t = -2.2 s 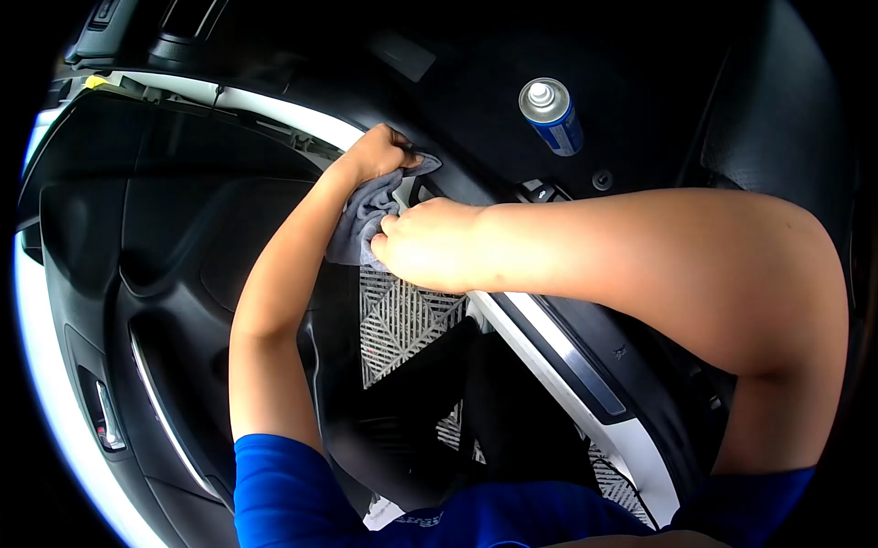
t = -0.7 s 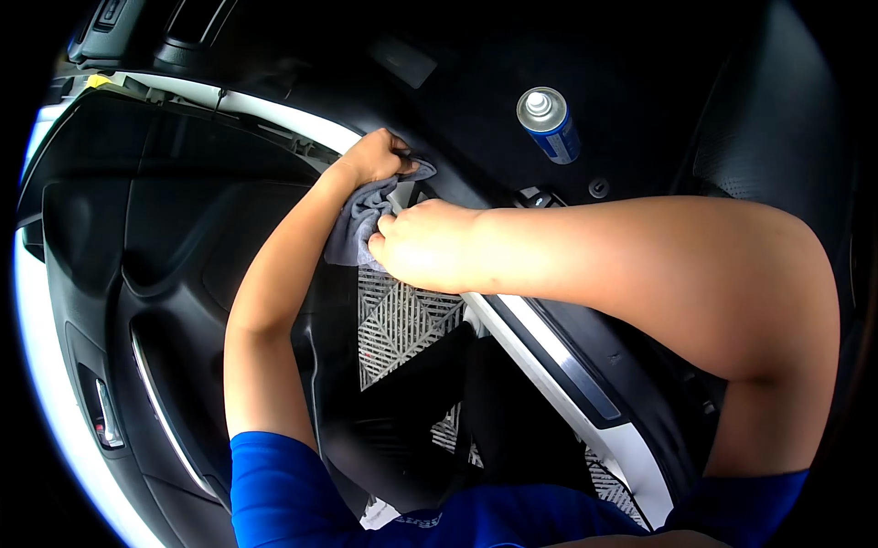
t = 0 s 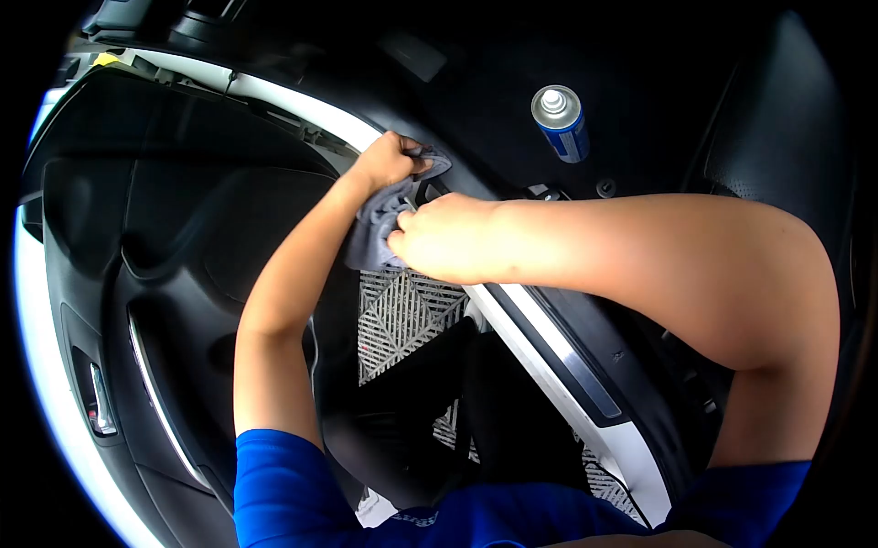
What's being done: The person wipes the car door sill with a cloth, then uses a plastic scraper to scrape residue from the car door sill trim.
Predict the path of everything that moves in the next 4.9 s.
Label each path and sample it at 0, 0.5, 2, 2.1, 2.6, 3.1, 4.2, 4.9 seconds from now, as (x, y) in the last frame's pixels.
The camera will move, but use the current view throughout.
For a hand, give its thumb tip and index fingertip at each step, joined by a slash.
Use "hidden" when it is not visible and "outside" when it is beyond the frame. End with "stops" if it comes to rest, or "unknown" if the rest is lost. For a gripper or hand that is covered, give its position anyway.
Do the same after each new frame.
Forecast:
gray microfiber cloth: (381, 216) (416, 139) (444, 133) (451, 140) (452, 133) (491, 95) (464, 103) (479, 106)
left hand: (429, 166)/(424, 151) (342, 88)/(368, 78) (484, 114)/(468, 56) (499, 131)/(474, 72) (391, 133)/(411, 104) (476, 112)/(481, 124) (444, 96)/(463, 78) (439, 108)/(449, 94)
right hand: (429, 256)/(411, 239) (447, 116)/(434, 78) (473, 46)/(484, 29) (474, 62)/(506, 61) (455, 34)/(489, 57) (477, 20)/outside (475, 46)/(457, 61) (470, 81)/(512, 72)

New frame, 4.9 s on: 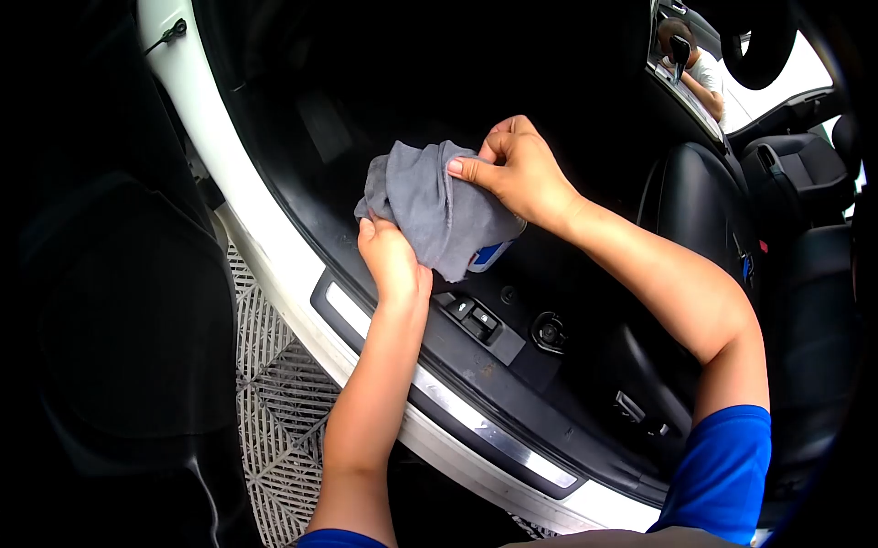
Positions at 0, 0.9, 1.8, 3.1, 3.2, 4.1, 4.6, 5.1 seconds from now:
gray microfiber cloth: (436, 203) (417, 197) (402, 200) (433, 212) (428, 212) (409, 207) stops
orange plastic scraper: hidden hidden hidden (442, 188) (459, 196) (441, 214) (386, 183) (366, 173)
left hand: (384, 194)/(390, 181) (356, 199)/(378, 178) (359, 187)/(386, 184) (392, 171)/(393, 168) (380, 171)/(396, 169) (474, 317)/(450, 319) (460, 318)/(443, 319) (454, 316)/(448, 315)
right hand: (450, 175)/(486, 176) (443, 165)/(440, 173) (430, 239)/(441, 226) (441, 186)/(429, 197) (443, 194)/(433, 205) (421, 194)/(412, 192) (368, 192)/(362, 193) (351, 196)/(357, 185)

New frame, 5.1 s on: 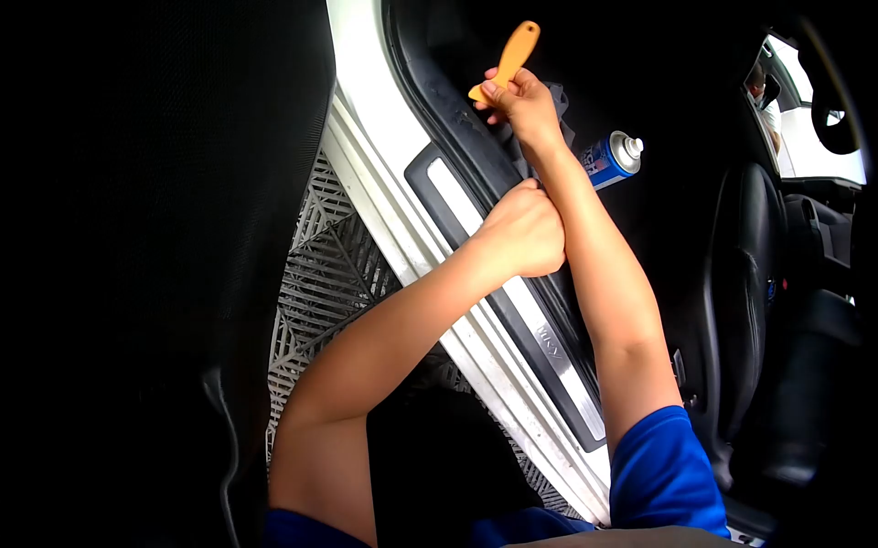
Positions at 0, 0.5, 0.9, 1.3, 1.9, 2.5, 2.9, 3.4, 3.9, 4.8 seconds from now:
orange plastic scraper: (508, 64) (490, 62) (483, 65) (484, 63) (483, 66) (503, 64) (499, 64) (484, 67) stops
right hand: (485, 80)/(488, 73) (471, 86)/(471, 86) (467, 91)/(471, 91) (467, 90)/(471, 89) (467, 92)/(471, 91) (479, 83)/(478, 84) (477, 85)/(478, 88) (468, 91)/(472, 92) stops

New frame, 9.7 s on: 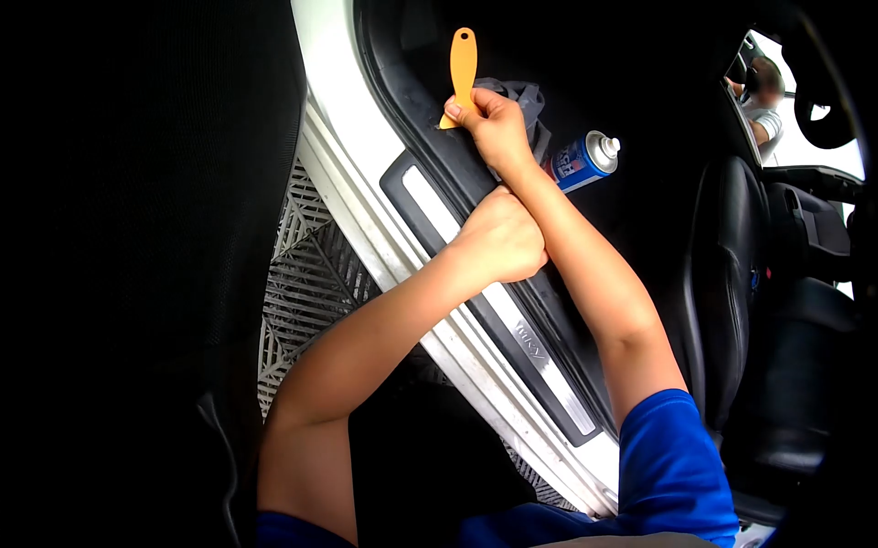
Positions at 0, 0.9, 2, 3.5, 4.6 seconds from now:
orange plastic scraper: (462, 78) (469, 79) (469, 83) (468, 81) (470, 103)
right hand: (446, 106)/(449, 103) (449, 106)/(454, 108) (446, 106)/(451, 104) (444, 107)/(447, 104) (449, 124)/(450, 117)

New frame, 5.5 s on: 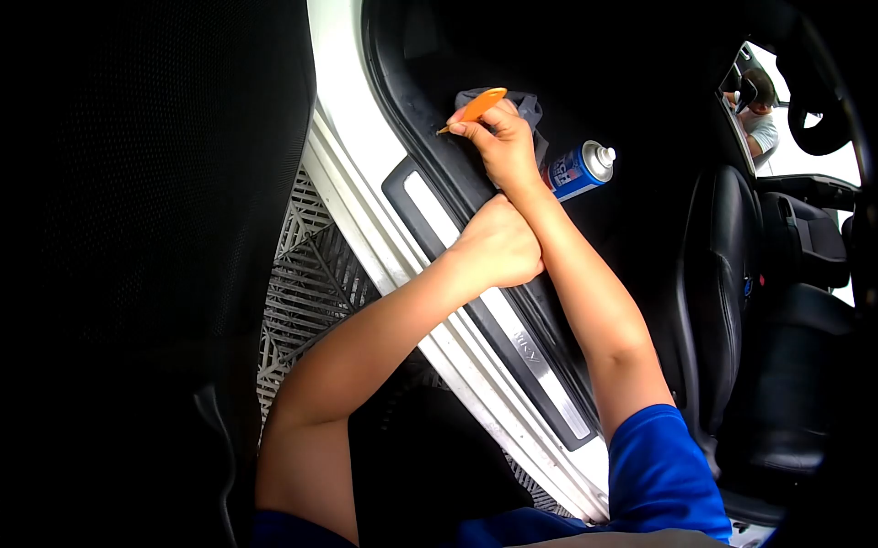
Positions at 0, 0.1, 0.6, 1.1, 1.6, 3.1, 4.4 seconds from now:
orange plastic scraper: (475, 110) (468, 107) (466, 105) (549, 77) (542, 113) (537, 100) (537, 108)
left hand: (540, 248)/(531, 244) (539, 247)/(529, 245) (545, 244)/(535, 240) (530, 249)/(522, 244) (428, 134)/(431, 117) (437, 108)/(435, 94) (311, 291)/(312, 262)
right hand: (452, 126)/(453, 118) (451, 126)/(453, 123) (451, 125)/(454, 119) (511, 80)/(511, 76) (515, 112)/(513, 111) (510, 109)/(513, 105) (509, 108)/(509, 106)

